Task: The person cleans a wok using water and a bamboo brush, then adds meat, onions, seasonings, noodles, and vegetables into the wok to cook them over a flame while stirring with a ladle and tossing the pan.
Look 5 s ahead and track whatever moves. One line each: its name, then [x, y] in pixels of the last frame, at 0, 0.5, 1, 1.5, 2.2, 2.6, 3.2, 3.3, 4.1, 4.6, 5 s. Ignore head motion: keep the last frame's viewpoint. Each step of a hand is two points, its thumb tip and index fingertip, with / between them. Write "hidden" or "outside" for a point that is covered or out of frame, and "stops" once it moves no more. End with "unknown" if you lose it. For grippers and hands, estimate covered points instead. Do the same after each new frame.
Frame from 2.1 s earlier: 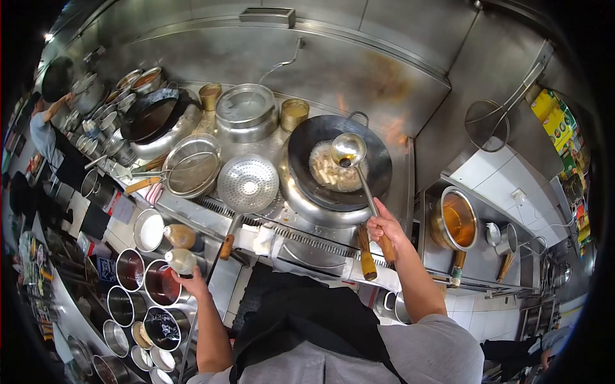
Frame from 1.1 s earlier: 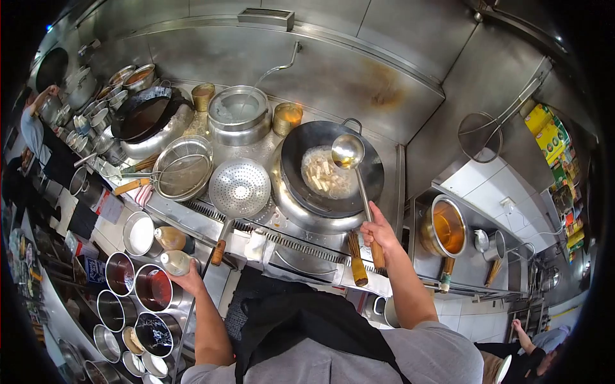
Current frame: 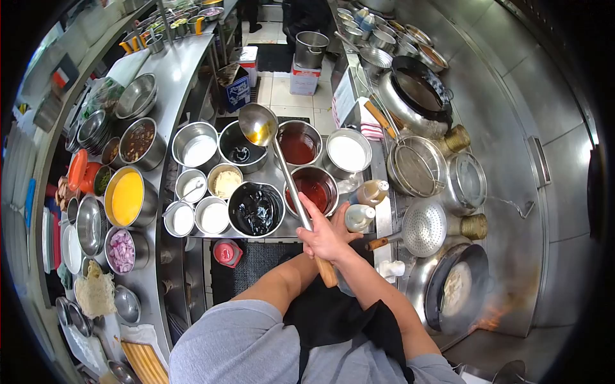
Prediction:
long-handled steel ladle: [283, 165] [482, 248] [466, 335] [471, 341] [462, 326] [466, 311] [464, 332] [456, 340] [466, 326] [466, 319] [463, 318]
squeeze bottle of light brown sauce: [358, 218] [367, 217] [456, 271] [462, 274] [400, 223] [372, 218] stops
squeeze bottle of dark soy sauce: [371, 193] [371, 193] [371, 193] [371, 193] [371, 193] [371, 193] [389, 185] [423, 188] [462, 266] [439, 212] [390, 194]
left hand: [360, 236]/[348, 205] [378, 238]/[370, 204] [463, 287]/[470, 271] [466, 291]/[472, 276] [404, 243]/[409, 213] [375, 233]/[374, 205] [404, 178]/[398, 176] [444, 183]/[440, 179] [482, 277]/[484, 273] [462, 212]/[466, 208] [406, 188]/[410, 184]
right hand: [298, 232]/[302, 196] [444, 323]/[459, 296] [423, 368]/[438, 357] [432, 369]/[442, 357] [429, 346]/[442, 340] [433, 330]/[450, 324] [423, 356]/[441, 351] [414, 364]/[433, 359] [426, 345]/[442, 340] [445, 337]/[446, 330] [433, 331]/[447, 330]

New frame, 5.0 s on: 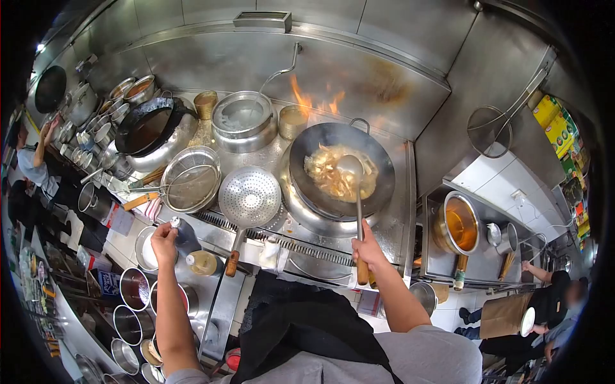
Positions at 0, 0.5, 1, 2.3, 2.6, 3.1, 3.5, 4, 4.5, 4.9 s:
long-handled steel ladle: [358, 198] [363, 198] [361, 169] hidden hidden [366, 266] [366, 218] [408, 205] [375, 196] [360, 179]
squeeze bottle of dark soy sauce: [185, 239] [178, 258] stops
block of thin dried noodles: hidden hidden hidden outside hidden outside outside [308, 180] [346, 179] [346, 179]
left hand: [175, 231]/[174, 224] [173, 269]/[166, 263] [202, 326]/[189, 320] outside outside outside outside [283, 208]/[283, 203] [294, 242]/[295, 241] [282, 274]/[283, 271]
right hand: [355, 239]/[367, 217] [369, 242]/[376, 221] [373, 208]/[372, 184] [275, 369]/[263, 367] [286, 361]/[274, 359] [333, 295]/[318, 292] [381, 254]/[386, 227] [404, 265]/[409, 242] [393, 266]/[394, 239] [376, 242]/[376, 216]

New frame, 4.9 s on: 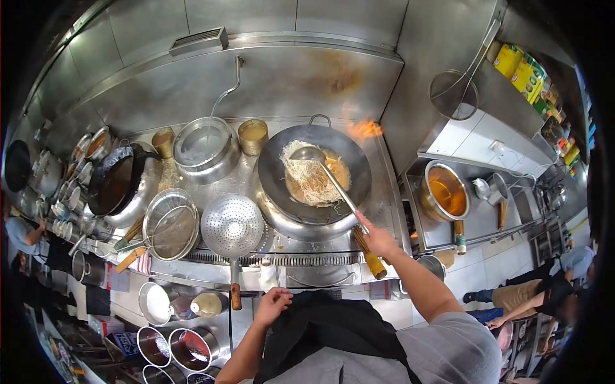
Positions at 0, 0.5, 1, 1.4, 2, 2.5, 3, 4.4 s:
long-handled steel ladle: [334, 181] [334, 177] [353, 174] [363, 180] [346, 187] [341, 188] [344, 186] [344, 197]
left hand: [286, 295]/[287, 291] [264, 279]/[265, 275] [330, 223]/[329, 219] [334, 225]/[333, 224] [333, 227]/[333, 224] [330, 229]/[334, 224] [330, 226]/[334, 221] [329, 240]/[332, 219]
right hand: [368, 238]/[361, 212] [363, 224]/[355, 198] [386, 219]/[372, 195] [399, 213]/[383, 192] [382, 229]/[370, 205] [374, 232]/[364, 208] [376, 236]/[366, 212] [375, 246]/[368, 224]

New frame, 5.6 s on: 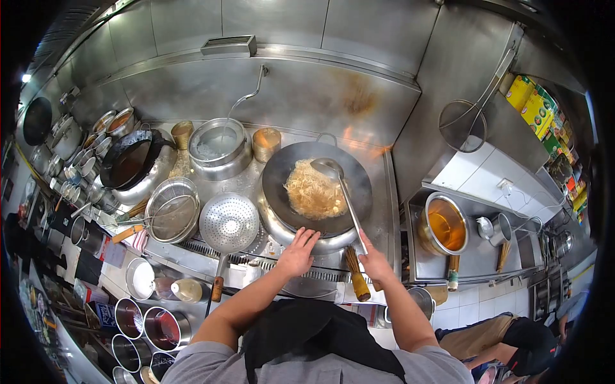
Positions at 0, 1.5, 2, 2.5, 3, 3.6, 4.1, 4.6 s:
long-handled steel ladle: [347, 196] [339, 201] [325, 193] [358, 222] [334, 206] [330, 205] [336, 220] [345, 224]
right hand: [362, 257]/[364, 231] [355, 263]/[358, 236] [361, 234]/[348, 211] [394, 273]/[388, 246] [345, 255]/[349, 232] [343, 259]/[348, 234] [355, 273]/[356, 248] [369, 281]/[365, 256]

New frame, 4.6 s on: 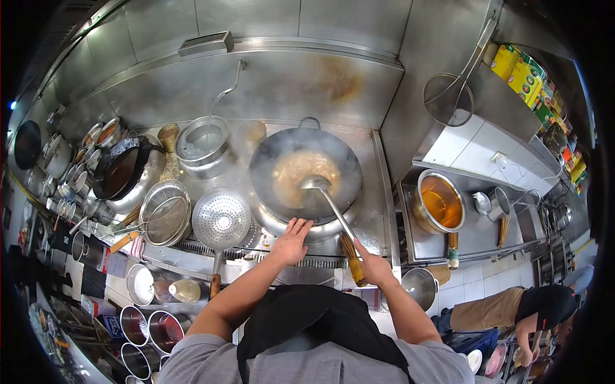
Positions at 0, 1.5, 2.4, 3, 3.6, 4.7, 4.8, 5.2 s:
long-handled steel ladle: [334, 209] [305, 178] [328, 193] [383, 213] [373, 253] hidden hidden hidden
left hand: [305, 247]/[309, 222] [276, 298]/[278, 286] [249, 318]/[249, 308] [251, 317]/[250, 309] [282, 360]/[277, 350] unknown
right hand: [364, 265]/[358, 240] [329, 224]/[324, 199] [342, 248]/[345, 221] [372, 271]/[384, 247] [355, 311]/[351, 303] [293, 366]/[286, 360] [291, 369]/[284, 363] [291, 338]/[280, 331]

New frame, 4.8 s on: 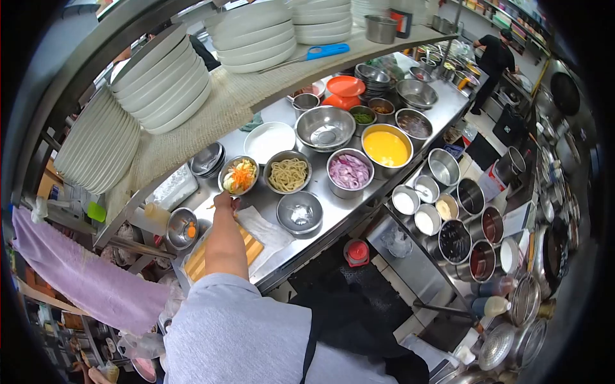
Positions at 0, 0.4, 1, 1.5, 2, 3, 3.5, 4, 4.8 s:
small steel vegetable bowl: [238, 176] [230, 179] [470, 284] outside hidden [513, 346] [397, 192] [208, 158] hidden
chopped cabbage and carrots: [239, 177] [229, 182] [454, 269] outside outside stops
steel bowl of thick yellow noodles: [288, 174] [288, 174] [288, 174] [288, 174] [288, 174] [288, 174] [288, 174] [288, 174] [280, 147]
left hand: [225, 189]/[228, 192] [214, 189]/[215, 187] [453, 285]/[462, 275] outside unknown
right hand: [388, 338]/[392, 333] [410, 358]/[417, 351] outside outside outside outside outside outside outside

